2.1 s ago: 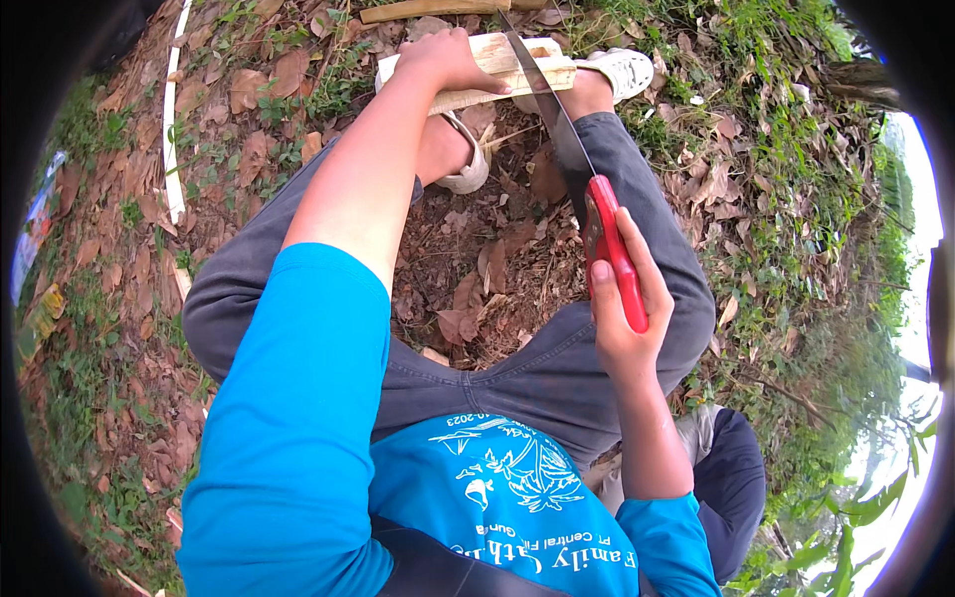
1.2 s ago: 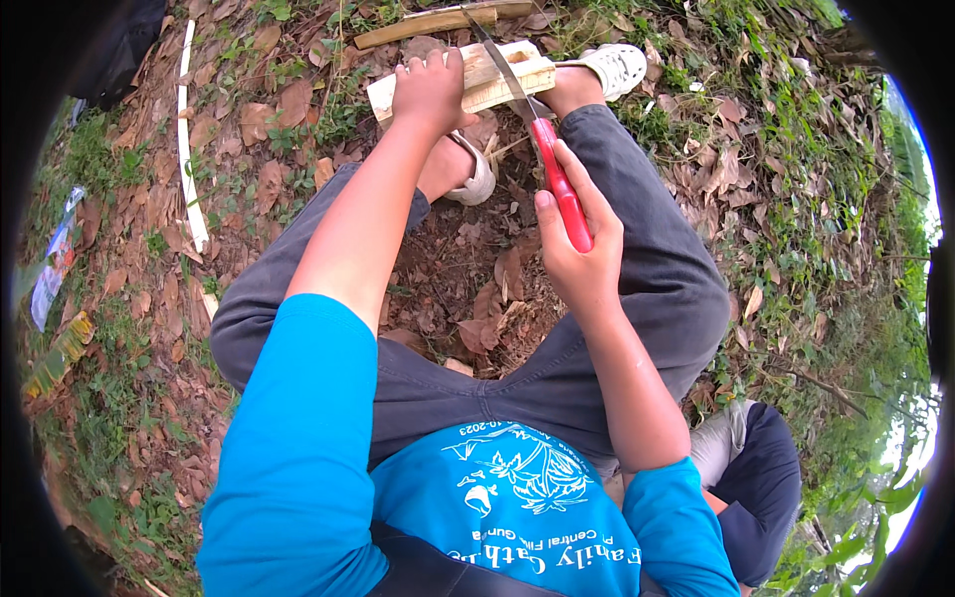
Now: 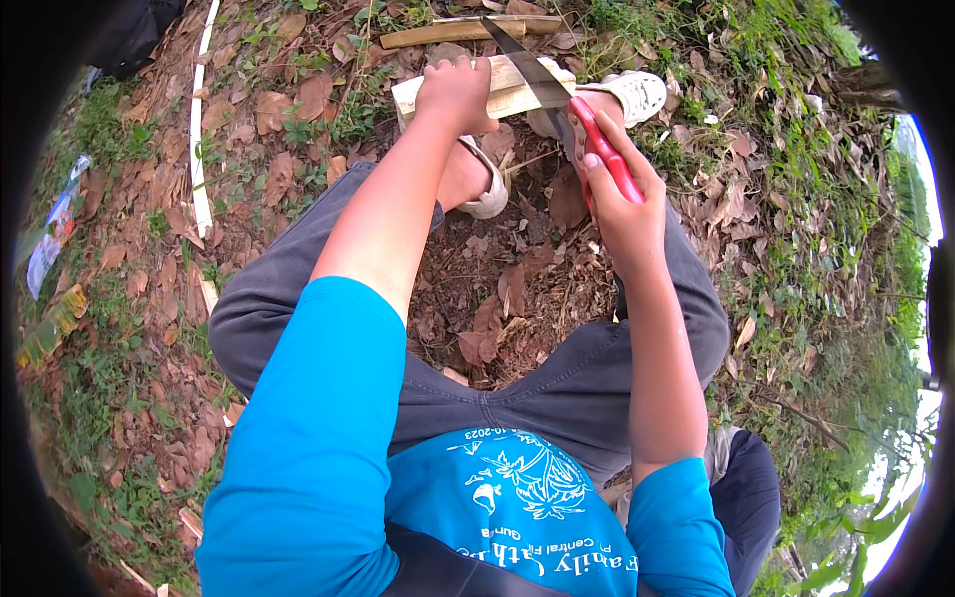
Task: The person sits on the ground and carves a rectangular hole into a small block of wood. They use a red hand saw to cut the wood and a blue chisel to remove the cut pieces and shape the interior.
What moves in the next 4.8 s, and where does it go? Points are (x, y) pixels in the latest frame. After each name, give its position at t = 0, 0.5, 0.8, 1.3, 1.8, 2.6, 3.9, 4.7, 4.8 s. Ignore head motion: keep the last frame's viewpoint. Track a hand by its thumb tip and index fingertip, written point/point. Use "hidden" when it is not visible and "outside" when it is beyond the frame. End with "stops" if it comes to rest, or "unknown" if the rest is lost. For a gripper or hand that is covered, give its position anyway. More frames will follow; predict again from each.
pale wooden block: (482, 90) (483, 89) (482, 87) (486, 90) (489, 100) (489, 108) (486, 106) (487, 109) (485, 99)
red-handled hand saw: (564, 104) (557, 109) (574, 154) (574, 119) (551, 162) (580, 155) (533, 154) (569, 183) (540, 141)
left hand: (484, 121)/(474, 68) (483, 55)/(460, 62) (477, 57)/(457, 60) (484, 69)/(462, 68) (487, 68)/(460, 68) (494, 82)/(471, 76) (483, 71)/(463, 77) (495, 74)/(469, 85) (488, 65)/(465, 80)
right hand: (587, 155)/(596, 116) (565, 173)/(579, 130) (586, 241)/(606, 195) (594, 180)/(605, 138) (551, 252)/(567, 197) (601, 226)/(620, 177) (530, 235)/(548, 184) (582, 278)/(599, 224) (546, 223)/(555, 167)

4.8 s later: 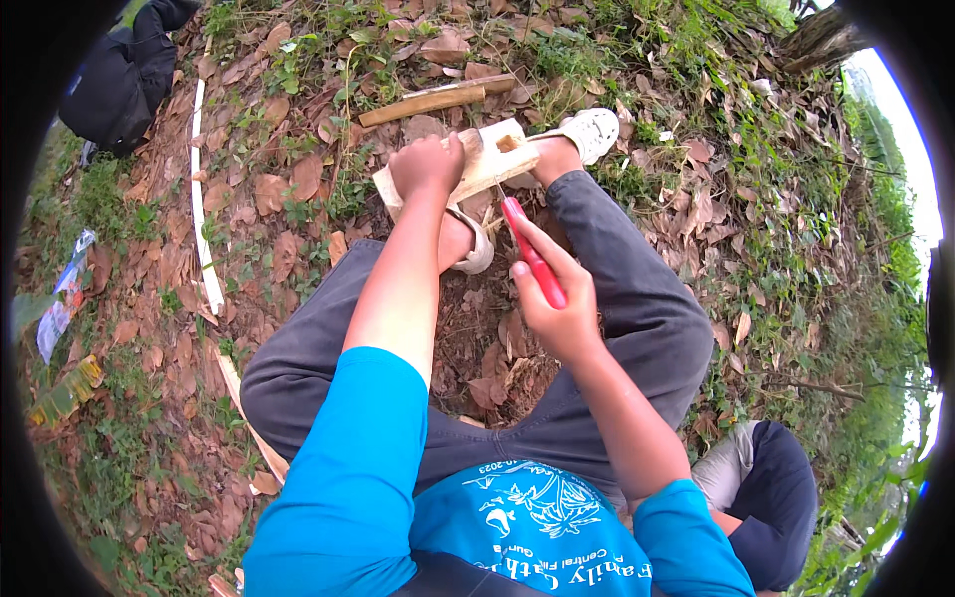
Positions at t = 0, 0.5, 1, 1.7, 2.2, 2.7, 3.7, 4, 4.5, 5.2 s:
pale wooden block: (455, 167) (450, 168) (446, 174) (453, 292) (440, 304) (469, 306) (489, 302) (494, 300) (494, 299) (488, 309)
red-handled hand saw: (506, 199) (511, 220) (513, 212) (734, 344) (670, 380) (670, 380) hidden hidden hidden hidden
blue-handled chisel: hidden hidden hidden (635, 470) (599, 414) (663, 436) (513, 313) (515, 312) (495, 305) (469, 323)
left hand: (452, 135)/(434, 152) (460, 146)/(427, 150) (443, 219)/(417, 152) (458, 296)/(453, 287) (459, 326)/(401, 296) (489, 327)/(434, 297) (490, 371)/(450, 307) stops
right hand: (522, 268)/(520, 219) (524, 304)/(543, 258) (537, 298)/(559, 256) (717, 406)/(722, 393) (582, 427)/(598, 419) (642, 441)/(643, 431) (552, 309)/(545, 295) (557, 305)/(550, 292) (546, 290)/(541, 279) (474, 274)/(464, 267)

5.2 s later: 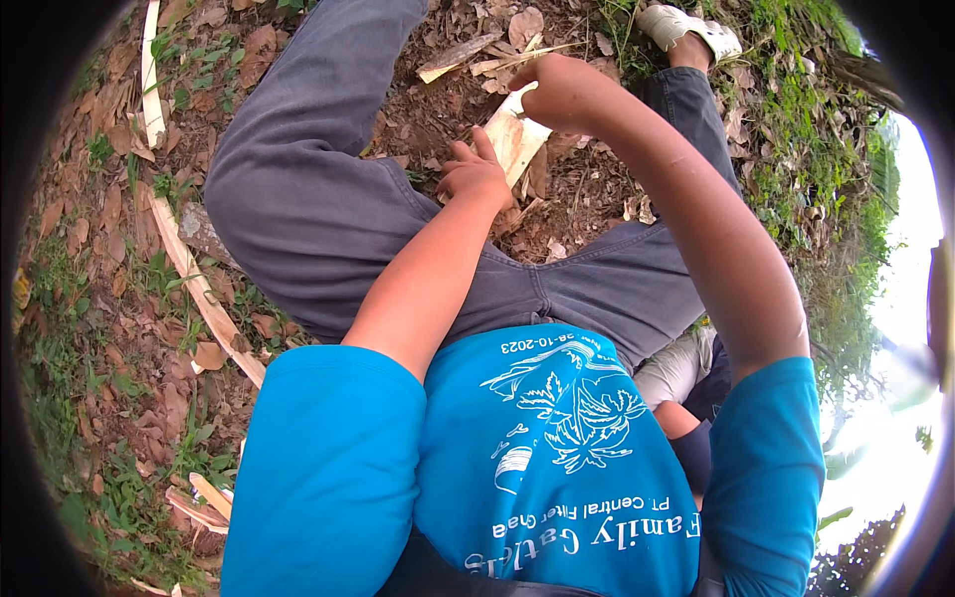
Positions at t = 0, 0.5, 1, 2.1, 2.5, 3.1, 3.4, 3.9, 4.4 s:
blue-handled chisel: (535, 139) (505, 149) hidden (598, 124) (595, 114) (594, 107) (594, 104) (542, 131) hidden
right hand: (541, 90)/(521, 81) (437, 164)/(425, 159) (523, 37)/(502, 23) (615, 57)/(596, 52) (613, 54)/(593, 48) (614, 42)/(606, 48) (611, 41)/(606, 47) (492, 160)/(485, 165) (557, 122)/(549, 109)

